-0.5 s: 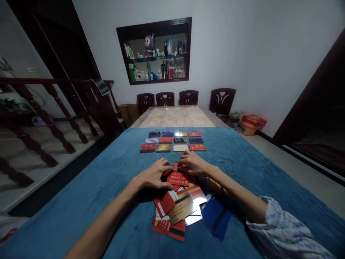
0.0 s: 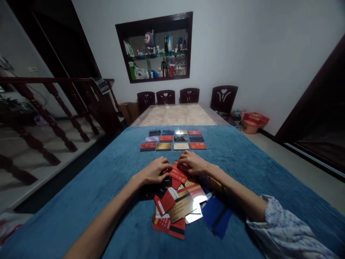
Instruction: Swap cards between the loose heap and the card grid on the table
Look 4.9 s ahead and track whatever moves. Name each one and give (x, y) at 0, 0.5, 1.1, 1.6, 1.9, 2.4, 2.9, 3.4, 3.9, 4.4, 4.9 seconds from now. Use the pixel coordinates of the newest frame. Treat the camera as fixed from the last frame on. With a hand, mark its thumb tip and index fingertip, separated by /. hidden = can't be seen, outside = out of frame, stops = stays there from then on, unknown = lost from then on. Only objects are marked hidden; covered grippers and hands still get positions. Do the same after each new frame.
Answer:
red card with pale lettering: (178, 175) (177, 172) (177, 170) (176, 168) (176, 167) (176, 166) (175, 165) (175, 164) (173, 158) (167, 146) (166, 138)
left hand: (169, 173)/(173, 172) (169, 168)/(169, 169) (174, 174)/(171, 172) (177, 175)/(170, 173) (174, 174)/(170, 172) (172, 173)/(172, 166) (169, 172)/(171, 164) (168, 171)/(170, 163) (167, 164)/(169, 156) (162, 152)/(164, 146) (160, 143)/(163, 140)
right hand: (180, 168)/(178, 168) (179, 165)/(176, 163) (181, 168)/(181, 168) (179, 168)/(182, 164) (183, 170)/(177, 162) (185, 171)/(179, 162) (183, 170)/(180, 162) (185, 169)/(181, 162) (181, 165)/(179, 157) (175, 151)/(175, 147) (173, 144)/(174, 140)

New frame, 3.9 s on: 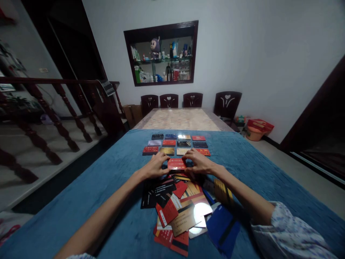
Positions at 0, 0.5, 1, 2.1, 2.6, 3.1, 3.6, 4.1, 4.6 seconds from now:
red card with pale lettering: (176, 164) (171, 151) (169, 143) stops
left hand: (169, 170)/(171, 162) (164, 157)/(167, 151) (163, 148)/(166, 144) (163, 145)/(166, 143) (162, 146)/(165, 144) (161, 145)/(165, 142) (155, 150)/(161, 146) (154, 166)/(159, 160) (157, 179)/(161, 175)
right hand: (185, 171)/(182, 163) (178, 157)/(178, 152) (176, 149)/(177, 145) (175, 146)/(175, 143) (174, 146)/(175, 143) (175, 145)/(174, 140) (176, 147)/(174, 145) (178, 159)/(175, 157) (173, 178)/(170, 173)

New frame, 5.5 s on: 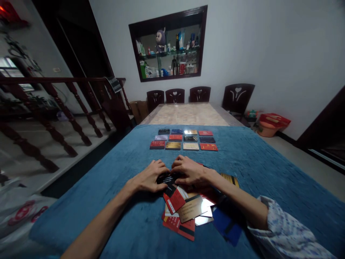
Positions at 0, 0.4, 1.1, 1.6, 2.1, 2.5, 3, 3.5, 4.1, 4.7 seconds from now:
black card with white lettering: (167, 178) (166, 175) (169, 165) (169, 160) (169, 160) (170, 159) (171, 160) (171, 158) stops
left hand: (167, 186)/(170, 178) (159, 180)/(165, 175) (162, 170)/(167, 168) (164, 162)/(167, 161) (165, 160)/(167, 161) (162, 160)/(163, 160) (163, 161)/(165, 157) (163, 163)/(167, 155) stops
right hand: (176, 183)/(171, 177) (174, 183)/(169, 174) (174, 164)/(173, 164) (174, 157)/(172, 158) (174, 159)/(172, 160) (177, 159)/(175, 159) (178, 159)/(175, 157) (181, 160)/(176, 153) (180, 161)/(176, 151) (181, 163)/(176, 152)

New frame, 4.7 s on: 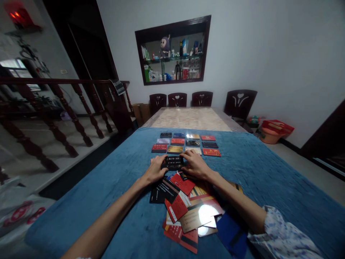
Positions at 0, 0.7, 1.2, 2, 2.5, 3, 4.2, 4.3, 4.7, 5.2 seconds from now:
black card with white lettering: (174, 162) (172, 162) (170, 155) (165, 141) (166, 137) (166, 134) stops
left hand: (166, 169)/(168, 157) (164, 168)/(167, 158) (162, 161)/(166, 152) (159, 146)/(162, 142) (160, 141)/(162, 138) (160, 138)/(162, 135) (162, 137)/(164, 136) (162, 138)/(164, 136) (162, 138)/(164, 134) (162, 134)/(164, 132)
right hand: (183, 168)/(179, 157) (180, 167)/(178, 157) (177, 161)/(175, 152) (172, 146)/(172, 141) (172, 141)/(171, 136) (171, 138)/(171, 134) (172, 137)/(171, 135) (172, 137)/(172, 136) (172, 138)/(171, 135) (173, 135)/(171, 133)

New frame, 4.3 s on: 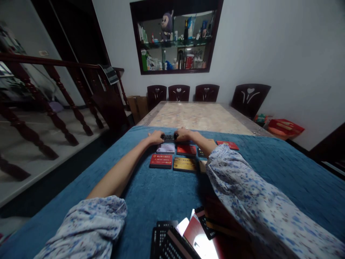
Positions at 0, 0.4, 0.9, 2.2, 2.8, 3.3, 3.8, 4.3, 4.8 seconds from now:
red card with pale lettering: (218, 212) (218, 212) (218, 212) (218, 212) (217, 208) (215, 206) (217, 199) (213, 188) (215, 182)
left hand: (162, 141)/(165, 139) (162, 142)/(165, 136) (163, 138)/(166, 135) (193, 180)/(196, 180) (210, 214)/(215, 206) (211, 213)/(214, 202) (209, 195)/(211, 196) (201, 187)/(206, 187) (200, 186)/(205, 185)
right hand: (177, 141)/(175, 139) (176, 142)/(174, 137) (179, 139)/(176, 136) (211, 177)/(209, 179) (232, 222)/(230, 213) (234, 224)/(232, 215) (234, 205)/(227, 205) (229, 191)/(224, 190) (234, 186)/(228, 184)

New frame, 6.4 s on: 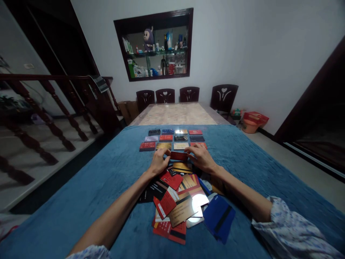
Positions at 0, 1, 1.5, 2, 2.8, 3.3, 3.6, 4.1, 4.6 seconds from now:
red card with pale lettering: (179, 156) (178, 155) (177, 155) (177, 155) (176, 157) (172, 150) (169, 145) (166, 139) (166, 138)
left hand: (168, 157)/(171, 156) (168, 159)/(172, 153) (168, 161)/(173, 150) (169, 161)/(172, 149) (167, 163)/(171, 154) (163, 156)/(168, 148) (160, 150)/(164, 146) (159, 143)/(162, 140) (160, 142)/(162, 138)
right hand: (188, 154)/(184, 153) (187, 161)/(181, 151) (186, 159)/(181, 150) (185, 160)/(182, 149) (184, 163)/(181, 153) (179, 156)/(177, 147) (175, 150)/(174, 143) (172, 143)/(172, 139) (172, 141)/(172, 139)

